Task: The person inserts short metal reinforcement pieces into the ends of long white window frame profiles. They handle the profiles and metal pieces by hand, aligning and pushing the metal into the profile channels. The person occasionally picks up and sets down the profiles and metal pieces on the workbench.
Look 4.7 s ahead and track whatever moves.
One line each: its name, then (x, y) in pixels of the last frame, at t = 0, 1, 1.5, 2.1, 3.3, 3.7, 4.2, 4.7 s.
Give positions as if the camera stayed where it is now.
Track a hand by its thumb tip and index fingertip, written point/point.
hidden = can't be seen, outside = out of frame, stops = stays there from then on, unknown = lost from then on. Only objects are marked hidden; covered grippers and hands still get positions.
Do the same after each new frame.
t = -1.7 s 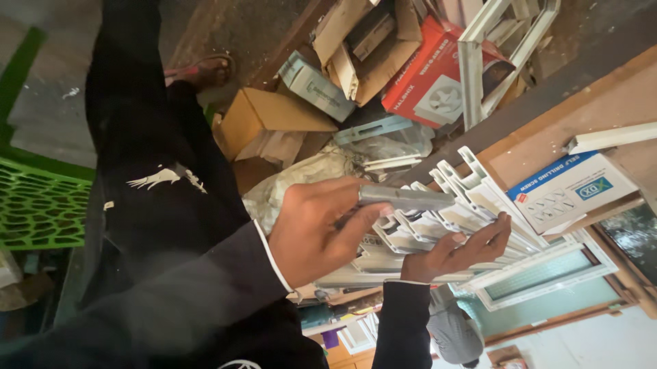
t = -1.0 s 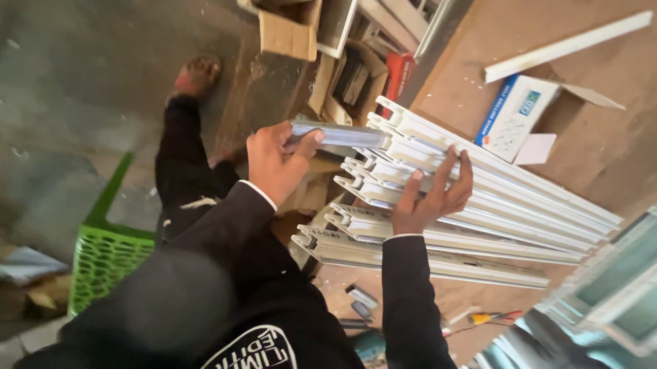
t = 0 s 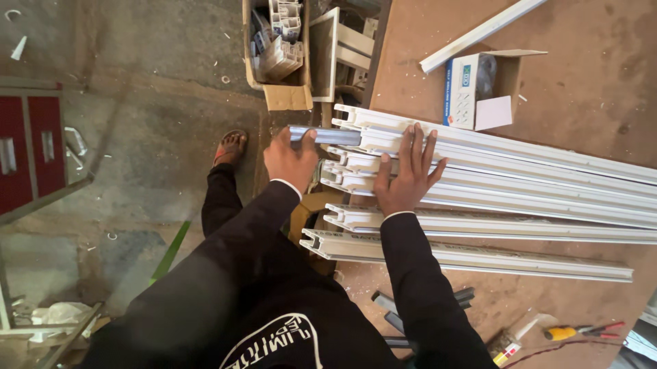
short metal reinforcement piece: (324, 136) (327, 136) (321, 137) (343, 137) stops
left hand: (311, 132)/(302, 138) (316, 128)/(292, 128) (286, 83)/(320, 105) (342, 84)/(346, 92) (339, 142)/(336, 137) (341, 147)/(342, 146) stops

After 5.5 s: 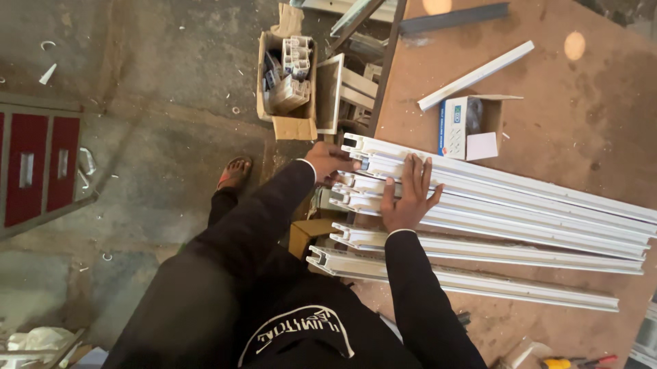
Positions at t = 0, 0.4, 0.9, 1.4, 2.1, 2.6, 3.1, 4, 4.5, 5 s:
short metal reinforcement piece: hidden hidden hidden hidden (462, 291) (462, 291) (477, 272) (454, 269) (469, 282) (465, 236)
long white window profile: (508, 180) (508, 180) (508, 180) (508, 180) (508, 180) (508, 180) (494, 134) (493, 122) (482, 109) (509, 116)
long white window profile: (505, 196) (497, 190) (490, 186) (485, 185) (499, 185) (521, 173) stops
left hand: (357, 167)/(348, 163) (362, 168)/(357, 162) (369, 169)/(372, 155) (369, 170)/(368, 155) (367, 177)/(355, 169) (364, 170)/(350, 157) (377, 127)/(393, 103) (349, 120)/(360, 95) (363, 102)/(358, 85) (432, 180)/(436, 159)
right hand: (389, 179)/(408, 157) (392, 178)/(410, 155) (391, 174)/(411, 152) (387, 175)/(406, 154) (386, 181)/(399, 161) (438, 208)/(450, 195) (453, 282)/(464, 280) (441, 278)/(443, 281) (460, 301)/(458, 293) (481, 264)/(483, 253)

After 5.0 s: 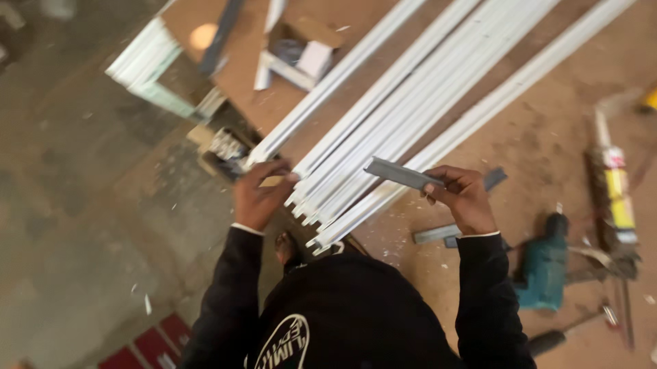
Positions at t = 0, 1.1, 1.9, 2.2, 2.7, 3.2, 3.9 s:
short metal reinforcement piece: (403, 175) (216, 189) (307, 181) (426, 181) (445, 217) stops
short metal reinforcement piece: (436, 235) (436, 235) (436, 235) (436, 235) (436, 235) (429, 212) (280, 192)
left hand: (291, 180)/(286, 164) (191, 191)/(205, 180) (222, 212)/(222, 190) (247, 214)/(245, 198) (269, 205)/(264, 189) (262, 213)/(260, 199) (230, 229)/(211, 203)
right hand: (426, 187)/(422, 176) (236, 193)/(243, 184) (329, 189)/(331, 191) (433, 198)/(440, 196) (437, 239)/(436, 222) (421, 220)/(425, 203) (314, 177)/(309, 178)

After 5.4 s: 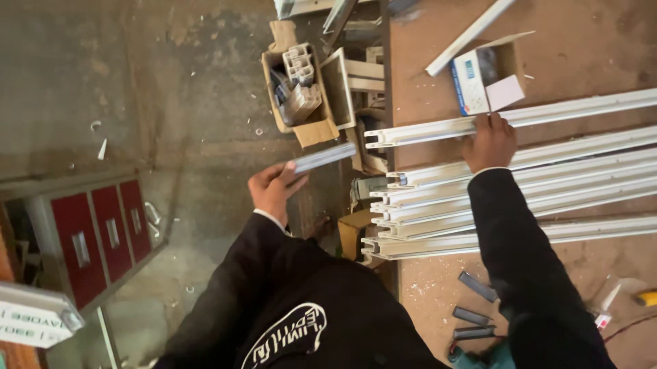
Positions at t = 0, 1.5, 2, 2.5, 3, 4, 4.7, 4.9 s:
short metal reinforcement piece: (322, 158) (335, 166) (333, 167) (329, 169) (325, 171) (325, 169) (329, 168) (330, 168)
long white window profile: (524, 117) (517, 131) (515, 136) (505, 139) (505, 142) (509, 148) stops
left hand: (291, 165)/(296, 165) (305, 171)/(309, 172) (312, 170)/(308, 172) (313, 172)/(310, 174) (315, 172)/(309, 167) (324, 172)/(313, 166) stops
right hand: (467, 137)/(476, 123) (458, 154)/(459, 138) (438, 161)/(432, 131) (413, 161)/(412, 134) (411, 167)/(408, 135) (401, 171)/(405, 134) (404, 171)/(402, 136) (408, 172)/(404, 136)

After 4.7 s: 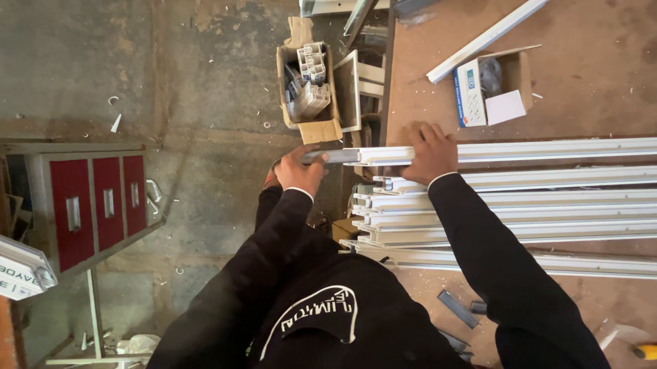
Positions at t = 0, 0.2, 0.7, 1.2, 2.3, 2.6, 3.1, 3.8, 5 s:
short metal reinforcement piece: (331, 157) (332, 157) (334, 158) (338, 157) (347, 158) (352, 158) (355, 159) hidden hidden
long white window profile: (513, 152) (514, 153) (513, 155) (508, 151) (498, 153) (497, 156) (491, 160) (490, 167) (551, 213)
left hand: (324, 156)/(318, 149) (325, 158)/(318, 151) (326, 159)/(320, 151) (343, 160)/(332, 143) (346, 156)/(349, 152) (351, 154)/(355, 158) (354, 155)/(353, 159) (355, 159)/(348, 163) (254, 185)/(256, 187)
right hand: (405, 167)/(406, 132) (408, 168)/(409, 132) (408, 169)/(410, 135) (398, 172)/(400, 140) (392, 166)/(402, 138) (394, 169)/(405, 145) (397, 170)/(407, 146) (400, 176)/(408, 155) (458, 201)/(480, 197)

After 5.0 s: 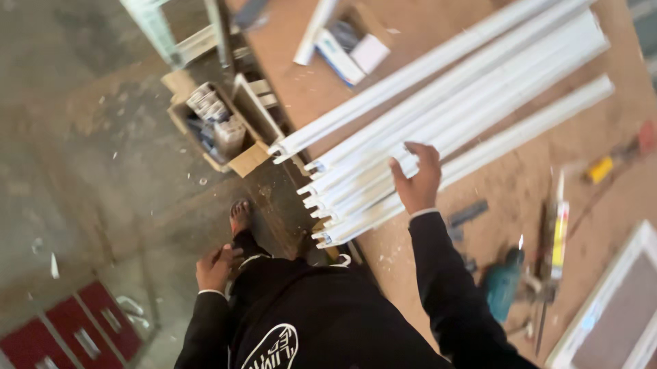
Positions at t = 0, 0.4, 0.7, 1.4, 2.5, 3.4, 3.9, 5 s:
long white window profile: (472, 161) (472, 161) (472, 161) (472, 161) (447, 225) (455, 193) (475, 228) (494, 230)
long metal reinforcement bar: hidden (582, 366) (582, 366) outside outside outside outside outside
left hand: (227, 245)/(232, 245) (244, 218)/(244, 214) (237, 209)/(232, 204) (294, 249)/(285, 241) (417, 258)/(434, 232) (415, 240)/(427, 199) (433, 270)/(443, 233) (428, 276)/(425, 249)
right hand: (392, 163)/(407, 150) (437, 259)/(449, 259) (451, 294)/(465, 296) (508, 355)/outside outside outside outside outside

